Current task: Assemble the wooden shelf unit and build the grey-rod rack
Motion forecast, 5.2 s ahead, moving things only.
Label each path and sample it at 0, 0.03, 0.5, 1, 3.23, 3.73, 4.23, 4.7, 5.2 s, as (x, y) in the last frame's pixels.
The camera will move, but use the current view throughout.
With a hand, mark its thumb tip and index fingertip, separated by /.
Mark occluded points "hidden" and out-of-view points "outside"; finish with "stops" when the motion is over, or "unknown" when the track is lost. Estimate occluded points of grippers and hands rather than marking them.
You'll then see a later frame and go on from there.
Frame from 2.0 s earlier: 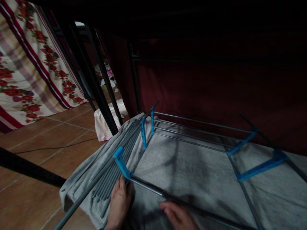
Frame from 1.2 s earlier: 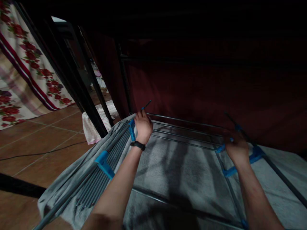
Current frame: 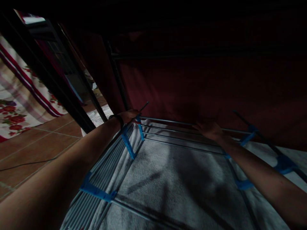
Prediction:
grey-rod rack frame with blue brackets: (182, 166) (182, 166) (183, 167) (183, 167) (177, 164) stops
left hand: (143, 114)/(143, 113) (143, 114)/(143, 113) (142, 114)/(142, 113) (141, 114)/(143, 112) (156, 115)/(158, 112) (175, 122)/(176, 122) stops
right hand: (195, 127)/(196, 127) (195, 127)/(196, 127) (197, 128)/(193, 127) (189, 127)/(192, 125) (185, 124)/(188, 124) (220, 113)/(215, 111) (249, 124)/(249, 127) (244, 126)/(248, 127) (243, 125)/(246, 127)

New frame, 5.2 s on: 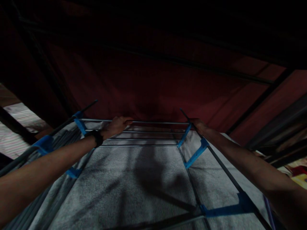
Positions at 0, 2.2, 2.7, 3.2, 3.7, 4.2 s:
grey-rod rack frame with blue brackets: (136, 166) (139, 166) (137, 175) (135, 188) stops
left hand: (132, 122)/(134, 121) (132, 125)/(135, 124) (132, 157)/(136, 146) outside/(116, 225) outside unknown

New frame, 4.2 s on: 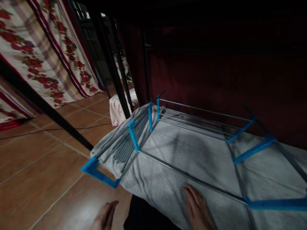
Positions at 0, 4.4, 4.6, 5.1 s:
grey metal rod: hidden (181, 150) (181, 149) (182, 142)
left hand: (110, 204)/(114, 201) (163, 150)/(168, 148) (164, 148)/(168, 147) (165, 141)/(171, 140)
right hand: (190, 202)/(184, 189) (211, 154)/(211, 155) (212, 153)/(211, 153) (211, 150)/(210, 150)

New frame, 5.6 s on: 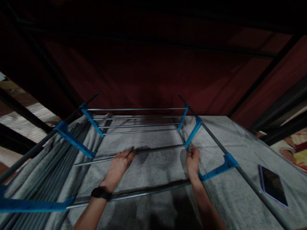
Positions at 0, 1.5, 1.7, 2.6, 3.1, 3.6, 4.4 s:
grey metal rod: (135, 152) (142, 151) (143, 151) (145, 152) stops
left hand: (132, 158)/(135, 153) (132, 155)/(137, 151) (131, 155)/(136, 153) (88, 164)/(87, 160) (92, 163)/(92, 153) (92, 151)/(92, 150) (92, 148)/(92, 152)

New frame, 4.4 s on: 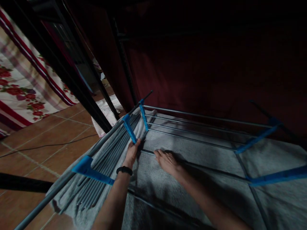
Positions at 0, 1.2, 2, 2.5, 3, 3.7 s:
grey-rod rack frame with blue brackets: (185, 161) hidden (185, 158) (183, 154) (185, 156) (187, 159)
grey metal rod: (187, 163) (187, 160) (187, 158) (184, 156) (185, 155) (189, 157)

